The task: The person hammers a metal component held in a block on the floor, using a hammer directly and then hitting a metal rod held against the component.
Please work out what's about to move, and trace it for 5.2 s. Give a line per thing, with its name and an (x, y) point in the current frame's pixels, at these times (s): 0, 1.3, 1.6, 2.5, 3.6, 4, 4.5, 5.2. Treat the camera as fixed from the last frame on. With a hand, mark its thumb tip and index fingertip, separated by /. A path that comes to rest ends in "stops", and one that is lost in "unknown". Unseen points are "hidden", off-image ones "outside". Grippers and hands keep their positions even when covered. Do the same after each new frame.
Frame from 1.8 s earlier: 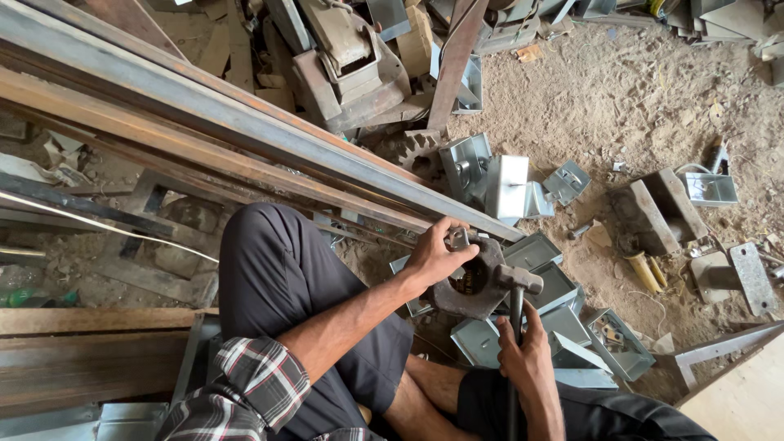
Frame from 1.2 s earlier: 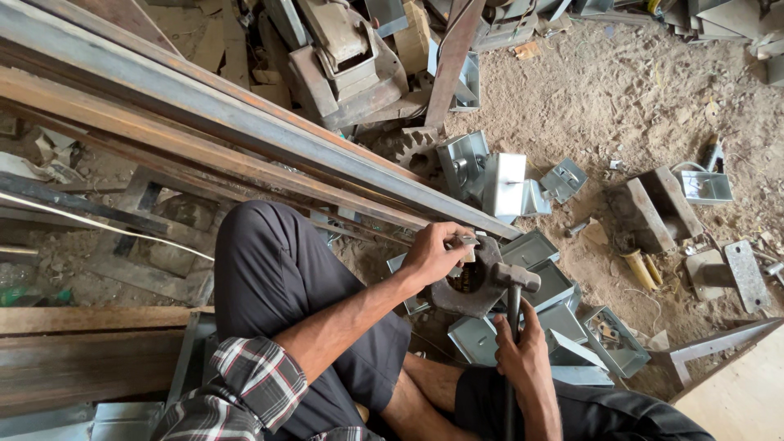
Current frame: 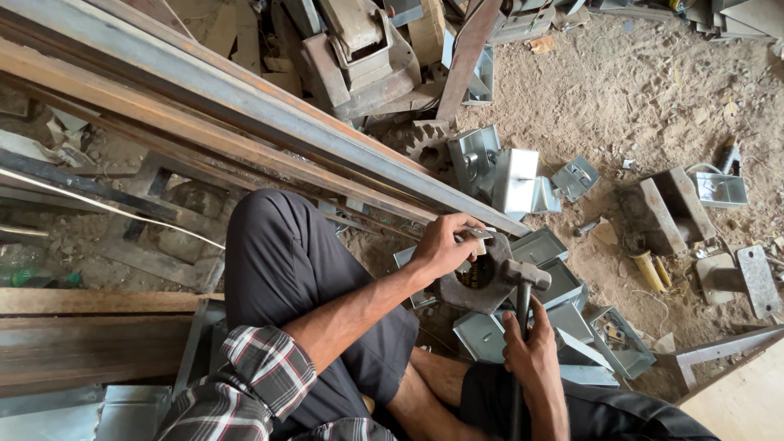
small metal latch component: (478, 236) (477, 237) (478, 238) (479, 238) (477, 239) (476, 239) (480, 257) (487, 261)
left hand: (482, 239)/(483, 231) (481, 243)/(484, 231) (482, 242)/(484, 232) (484, 243)/(485, 231) (481, 245)/(484, 231) (482, 244)/(484, 232) (481, 264)/(489, 253) (484, 260)/(495, 248)

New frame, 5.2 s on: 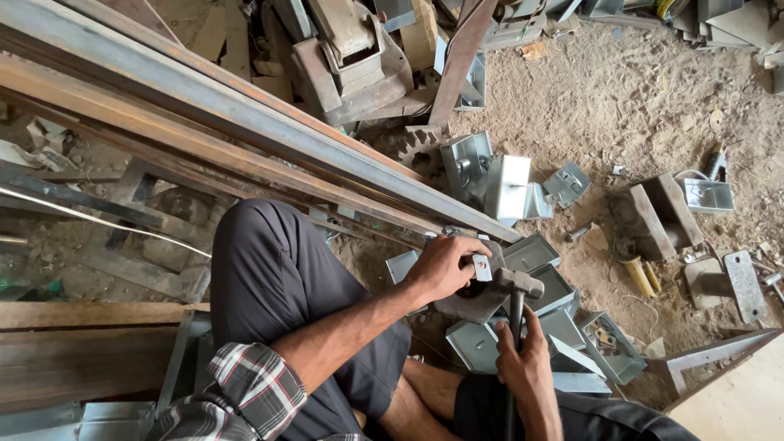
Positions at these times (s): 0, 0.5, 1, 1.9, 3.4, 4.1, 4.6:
small metal latch component: (480, 267) (471, 254) (470, 251) stops
left hand: (477, 266)/(488, 254) (470, 261)/(478, 245) (475, 267)/(479, 243) (486, 254)/(476, 237) stops

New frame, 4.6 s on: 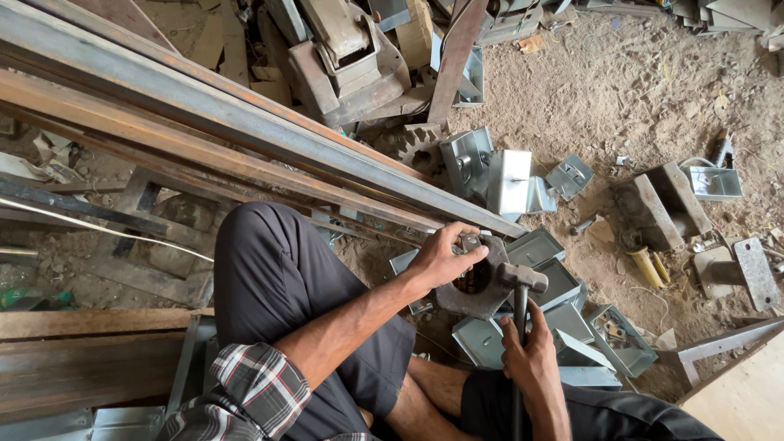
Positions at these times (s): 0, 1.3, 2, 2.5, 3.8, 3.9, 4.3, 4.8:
hammer with dark metal handle: (519, 311) (520, 311) (519, 310) (520, 310) (524, 308) (526, 308) (522, 306) (529, 286)
small metal latch component: (468, 243) (471, 245) (471, 245) (471, 245) (496, 235) (498, 239) (500, 240) (492, 232)
left hand: (486, 253)/(475, 232) (486, 257)/(476, 236) (486, 257)/(476, 238) (487, 258)/(477, 237) (506, 250)/(507, 218) (502, 258)/(505, 227) (501, 262)/(510, 227) (490, 246)/(497, 218)
right hand: (500, 314)/(523, 299) (501, 318)/(522, 299) (499, 314)/(522, 298) (500, 315)/(523, 298) (507, 317)/(527, 297) (505, 313)/(526, 296) (502, 312)/(523, 296) (515, 299)/(541, 272)

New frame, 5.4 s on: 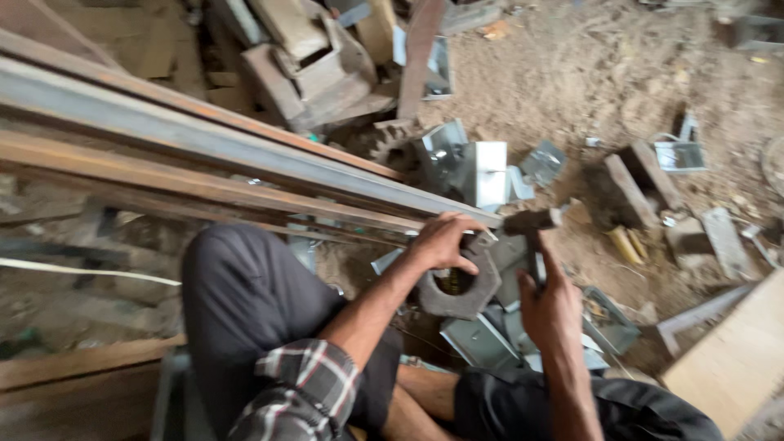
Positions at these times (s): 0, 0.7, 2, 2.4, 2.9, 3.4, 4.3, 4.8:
hammer with dark metal handle: (537, 255) (506, 265) (501, 265) (488, 329) (513, 359) (496, 413) stops
small metal latch component: (480, 239) (480, 244) (476, 248) (468, 238) (447, 249) (491, 295) (502, 305) (497, 307)
left hand: (475, 274)/(483, 227) (475, 281)/(484, 233) (481, 281)/(483, 240) (484, 262)/(484, 233) (468, 262)/(460, 245) (501, 329)/(498, 285) (499, 348)/(519, 299) (492, 303)/(497, 290)
right hand: (523, 275)/(542, 235) (520, 282)/(535, 243) (506, 288)/(518, 235) (503, 316)/(515, 288) (488, 308)/(504, 286) (530, 304)/(559, 268) (500, 303)/(508, 318) (481, 315)/(501, 291)

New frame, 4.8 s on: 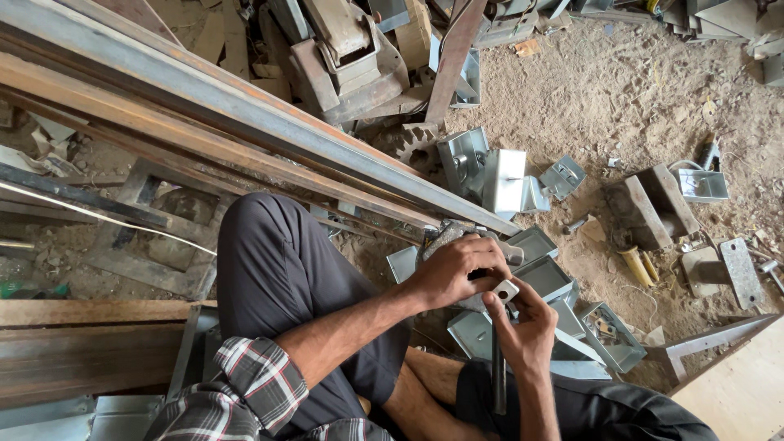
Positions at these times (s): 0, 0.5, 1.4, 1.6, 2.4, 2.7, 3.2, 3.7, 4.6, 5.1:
hammer with dark metal handle: (499, 331) (499, 331) (499, 331) (499, 331) (499, 331) (499, 331) (499, 331) (499, 331) (520, 245) (491, 237)
small metal latch component: (503, 289) (509, 285) (511, 288) (507, 290) (532, 277) (539, 278) (517, 277) (480, 252) (453, 237) (449, 231)
left hand: (500, 285)/(506, 273) (506, 286)/(515, 268) (508, 302)/(511, 284) (509, 299)/(510, 287) (494, 253)/(490, 251) (479, 249)/(479, 236) (499, 283)/(498, 277) (486, 265)/(480, 261) (449, 248)/(421, 228) (447, 244)/(416, 226)
right hand: (488, 295)/(509, 277) (499, 291)/(515, 273) (503, 296)/(511, 288) (497, 297)/(506, 300) (536, 287)/(528, 277) (541, 288)/(539, 279) (515, 289)/(521, 286) (498, 295)/(534, 277) (507, 265)/(516, 237) (492, 269)/(499, 232)

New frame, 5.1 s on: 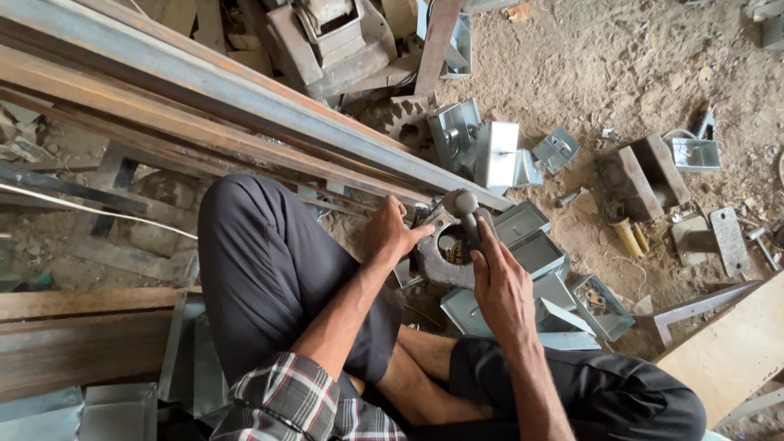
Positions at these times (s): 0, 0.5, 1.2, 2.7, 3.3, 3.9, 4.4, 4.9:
hammer with dark metal handle: (470, 228) (460, 237) (476, 245) (484, 251) (488, 250) (491, 250) (484, 254) (483, 255)
left hand: (432, 230)/(400, 213) (429, 234)/(400, 218) (432, 228)/(413, 214) (440, 225)/(426, 206) (435, 219)/(423, 217) (437, 220)/(427, 212) (437, 227)/(422, 220) (427, 228)/(413, 217)

